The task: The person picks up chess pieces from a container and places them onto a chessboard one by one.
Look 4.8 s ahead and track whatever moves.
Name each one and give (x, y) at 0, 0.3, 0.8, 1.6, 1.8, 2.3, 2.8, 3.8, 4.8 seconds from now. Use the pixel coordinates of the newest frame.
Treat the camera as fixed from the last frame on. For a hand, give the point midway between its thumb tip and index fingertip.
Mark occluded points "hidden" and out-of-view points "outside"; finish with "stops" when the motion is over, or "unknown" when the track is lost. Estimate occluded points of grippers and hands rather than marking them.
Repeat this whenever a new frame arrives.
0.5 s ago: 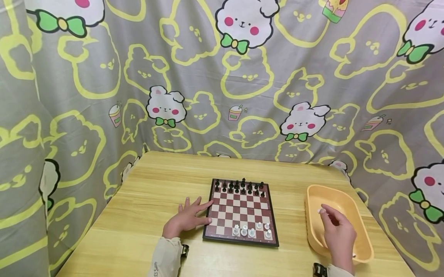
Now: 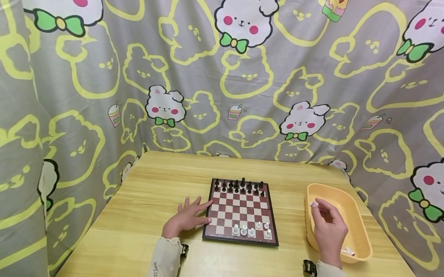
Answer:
white chess knight: (314, 205) (295, 206) (281, 209) (265, 219) (263, 221) (258, 228) (259, 231) stops
right hand: (317, 204) (298, 206) (282, 210) (265, 219) (262, 222) (259, 230) (259, 232) (259, 234) (307, 215)

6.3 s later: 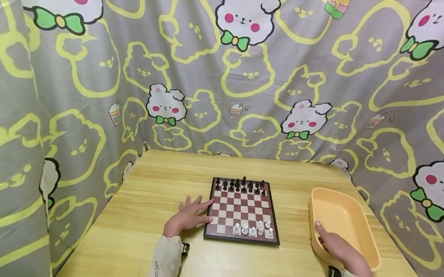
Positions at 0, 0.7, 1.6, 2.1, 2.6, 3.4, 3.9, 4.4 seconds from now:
white chess pawn: hidden (322, 201) (254, 251) outside hidden hidden hidden outside
right hand: (317, 240) (322, 205) (290, 206) (266, 209) outside outside unknown

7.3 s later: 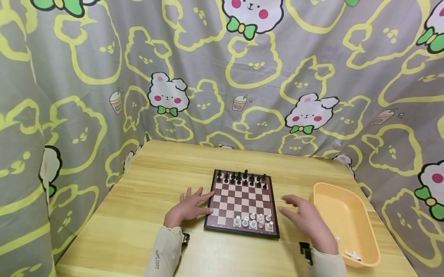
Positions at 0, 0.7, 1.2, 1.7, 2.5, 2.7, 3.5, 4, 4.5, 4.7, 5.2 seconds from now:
white chess pawn: hidden hidden hidden hidden hidden hidden (289, 194) (273, 191) (263, 195) (258, 196) (248, 202)
right hand: (282, 204) (315, 237) (326, 231) (321, 235) (346, 213) (340, 208) (293, 195) (276, 194) (266, 194) (262, 196) (251, 203)

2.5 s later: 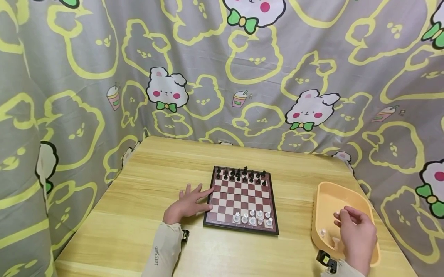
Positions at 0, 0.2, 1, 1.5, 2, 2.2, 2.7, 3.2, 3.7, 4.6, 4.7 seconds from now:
white chess pawn: hidden hidden (289, 191) (273, 189) (263, 193) (258, 193) (248, 200) (245, 208) (244, 211) stops
right hand: (346, 211) (340, 205) (293, 192) (276, 192) (266, 192) (261, 193) (251, 200) (246, 206) (245, 210) stops

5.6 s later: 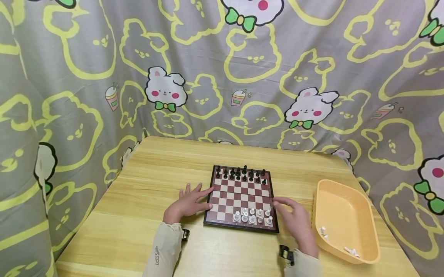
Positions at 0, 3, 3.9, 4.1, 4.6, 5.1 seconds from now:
white chess rook: hidden hidden (330, 223) (330, 220) (312, 204) (304, 200)
right hand: (276, 202) (326, 228) (338, 214) (335, 211) (313, 203) (304, 200)

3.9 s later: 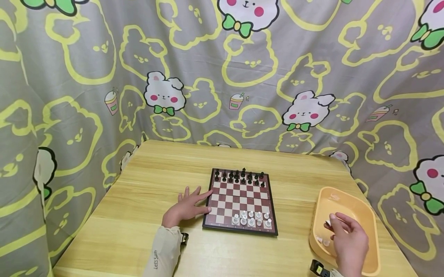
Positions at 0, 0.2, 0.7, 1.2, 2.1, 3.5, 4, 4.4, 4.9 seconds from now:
white chess rook: (328, 225) (328, 222) (310, 206) (302, 201) (272, 195) (224, 202) (206, 209) stops
right hand: (336, 216) (333, 213) (311, 204) (302, 202) (271, 195) (220, 203) (202, 210) stops

